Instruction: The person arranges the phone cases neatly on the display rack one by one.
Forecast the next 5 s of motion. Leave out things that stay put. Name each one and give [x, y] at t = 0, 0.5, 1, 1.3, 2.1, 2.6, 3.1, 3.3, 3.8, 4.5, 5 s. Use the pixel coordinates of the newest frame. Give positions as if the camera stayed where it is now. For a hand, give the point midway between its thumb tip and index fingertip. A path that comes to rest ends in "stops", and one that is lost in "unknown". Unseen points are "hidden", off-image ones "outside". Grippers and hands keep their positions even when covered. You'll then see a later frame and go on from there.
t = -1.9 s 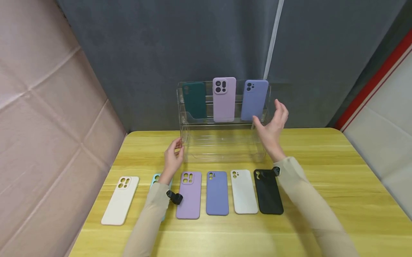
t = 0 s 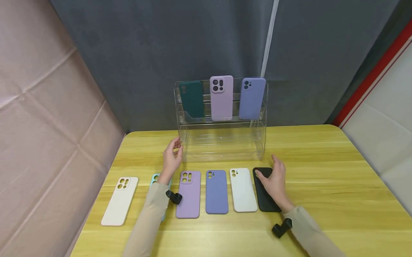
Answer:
black phone case: [267, 190] [267, 190] [267, 190] [268, 190] [267, 182] [263, 174] [257, 166] [254, 163] [243, 157] [226, 147] [211, 142]
right hand: [266, 165] [264, 172] [263, 172] [263, 172] [264, 163] [261, 156] [254, 148] [251, 145] [240, 140] [222, 129] [206, 124]

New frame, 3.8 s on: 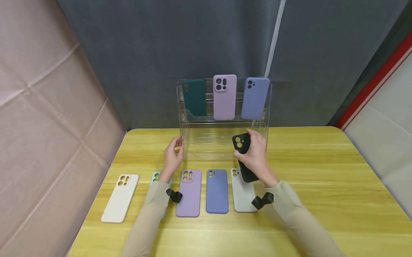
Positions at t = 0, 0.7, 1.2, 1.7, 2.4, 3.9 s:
black phone case: [246, 158] [229, 147] [214, 141] [201, 133] [197, 116] [199, 120]
right hand: [242, 140] [225, 129] [209, 124] [197, 114] [192, 98] [194, 105]

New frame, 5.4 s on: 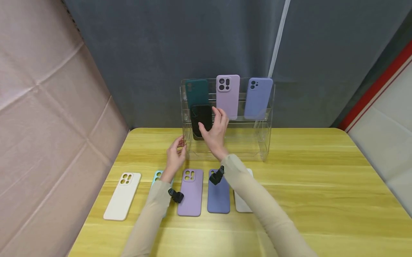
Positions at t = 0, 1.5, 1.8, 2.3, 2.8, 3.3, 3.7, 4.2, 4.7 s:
right hand: [206, 114] [232, 149] [237, 155] [239, 168] [239, 172] stops

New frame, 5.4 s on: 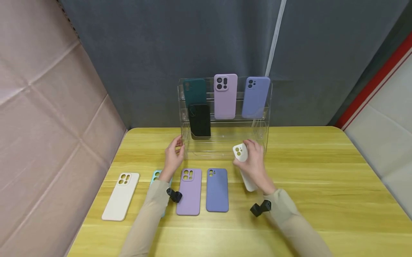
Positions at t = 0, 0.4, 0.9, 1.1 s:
small white phone case: [246, 167] [243, 153] [235, 134] [232, 126]
right hand: [241, 151] [238, 137] [229, 117] [227, 110]

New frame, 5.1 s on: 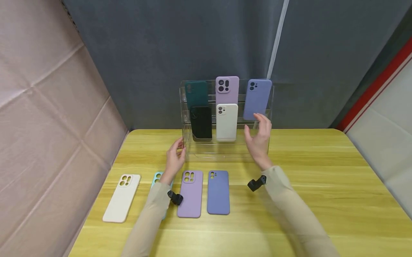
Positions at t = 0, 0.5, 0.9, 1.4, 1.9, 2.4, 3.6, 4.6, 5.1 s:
large cream phone case: [122, 198] [122, 198] [122, 198] [122, 198] [122, 198] [122, 198] [123, 198] [129, 192] [143, 181]
right hand: [252, 119] [266, 127] [272, 131] [271, 132] stops

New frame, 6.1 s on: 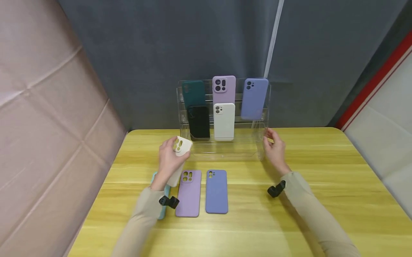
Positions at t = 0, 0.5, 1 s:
large cream phone case: [177, 161] [201, 151] [225, 134]
left hand: [182, 145] [207, 134] [230, 117]

